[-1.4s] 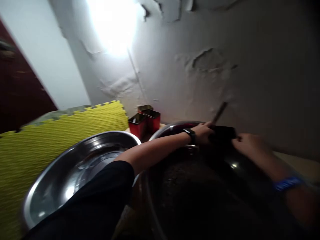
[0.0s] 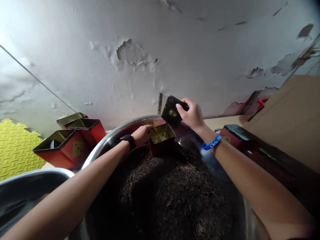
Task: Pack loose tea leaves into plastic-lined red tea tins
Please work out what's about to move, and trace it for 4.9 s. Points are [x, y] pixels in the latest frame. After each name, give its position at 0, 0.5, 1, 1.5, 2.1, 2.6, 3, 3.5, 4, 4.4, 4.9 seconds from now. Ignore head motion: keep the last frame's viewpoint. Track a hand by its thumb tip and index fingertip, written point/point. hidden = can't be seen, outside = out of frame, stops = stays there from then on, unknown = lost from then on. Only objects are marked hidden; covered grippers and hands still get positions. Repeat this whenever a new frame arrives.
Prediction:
red square tea tin: [162, 140] [166, 144] [167, 145] [163, 145] [165, 142] [164, 143] [162, 144] [161, 144] [160, 143] [162, 139] [162, 142]
black and gold tin lid: [173, 111] [187, 146] hidden hidden hidden [183, 153] stops
translucent plastic liner bag: hidden hidden hidden [169, 132] [167, 132] [165, 133] [160, 133] [162, 133] [160, 133] [164, 128] [163, 130]
left hand: [151, 133]/[157, 132] [156, 141]/[163, 135] [160, 145]/[168, 136] [159, 135]/[160, 134] [162, 130]/[158, 130] [156, 132]/[158, 132] [146, 130]/[149, 131] [148, 130]/[150, 128] [151, 146]/[154, 130] [156, 137]/[156, 128] [156, 141]/[154, 130]
right hand: [177, 108]/[177, 108] [178, 134]/[179, 135] unknown

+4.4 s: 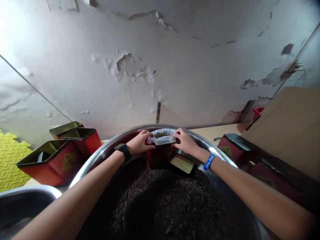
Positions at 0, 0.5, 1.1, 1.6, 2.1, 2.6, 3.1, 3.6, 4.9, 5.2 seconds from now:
red square tea tin: [161, 150] [161, 152] [160, 151] [159, 149] [157, 150] [157, 152] [155, 149] stops
translucent plastic liner bag: [162, 137] [162, 140] [161, 139] [160, 138] [157, 139] [157, 140] [155, 139] [158, 141] [155, 142] [155, 143]
left hand: [155, 148]/[154, 138] [154, 152]/[152, 140] [151, 146]/[152, 139] [150, 144]/[150, 143] [147, 136]/[145, 138] [149, 144]/[147, 143] [164, 159]/[172, 158] [158, 145]/[163, 140] [143, 140]/[143, 139] [146, 137]/[142, 141]
right hand: [174, 145]/[172, 140] [172, 145]/[175, 143] [172, 151]/[173, 153] [171, 156]/[171, 156] [170, 151]/[171, 154] [172, 150]/[173, 153] [171, 152]/[171, 154] [171, 151]/[172, 154] [170, 150]/[173, 155] [170, 150]/[175, 155]

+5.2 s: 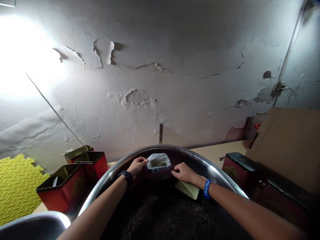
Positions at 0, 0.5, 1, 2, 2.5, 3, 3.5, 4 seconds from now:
red square tea tin: [159, 172] [156, 175] [157, 177] [160, 185] [162, 190] [163, 186] stops
translucent plastic liner bag: [159, 165] [155, 165] [157, 168] [160, 182] [162, 191] [163, 186] [166, 187] [163, 188]
left hand: [151, 159]/[147, 163] [144, 163]/[144, 162] [144, 155]/[145, 157] unknown
right hand: [173, 172]/[178, 177] [169, 170]/[174, 177] [170, 173]/[175, 178] [169, 220]/[167, 220] unknown

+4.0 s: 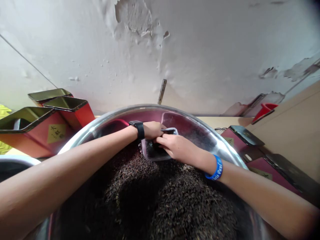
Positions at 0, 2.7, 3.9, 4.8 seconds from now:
right hand: [162, 147]/[159, 147] [161, 203]/[149, 182] [151, 186]/[148, 182] [79, 219]/[81, 212]

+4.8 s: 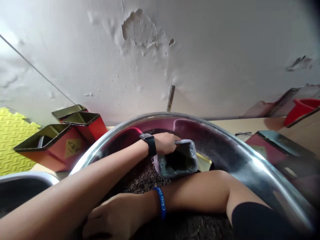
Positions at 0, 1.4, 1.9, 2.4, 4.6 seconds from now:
red square tea tin: [175, 159] [174, 165] [172, 155] hidden [179, 160]
left hand: [175, 149]/[180, 151] [176, 151]/[185, 150] [174, 141]/[172, 140] [224, 170]/[219, 154] outside/[218, 233]

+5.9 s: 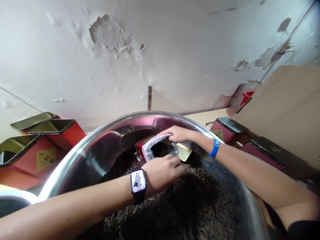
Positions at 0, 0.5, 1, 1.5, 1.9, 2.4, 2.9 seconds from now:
translucent plastic liner bag: [160, 148] [160, 151] [160, 152] [156, 149] [158, 156] [156, 151] [159, 155]
left hand: [176, 171]/[176, 174] [187, 196]/[190, 181] [177, 182]/[177, 184] [171, 164]/[170, 165] [176, 200]/[184, 194] [165, 161]/[164, 162] [178, 213]/[186, 190]
right hand: [172, 138]/[158, 137] [172, 140]/[157, 138] [173, 141]/[157, 139] [170, 143]/[155, 139] [171, 143]/[155, 140] [169, 144]/[154, 140] [171, 142]/[155, 139]

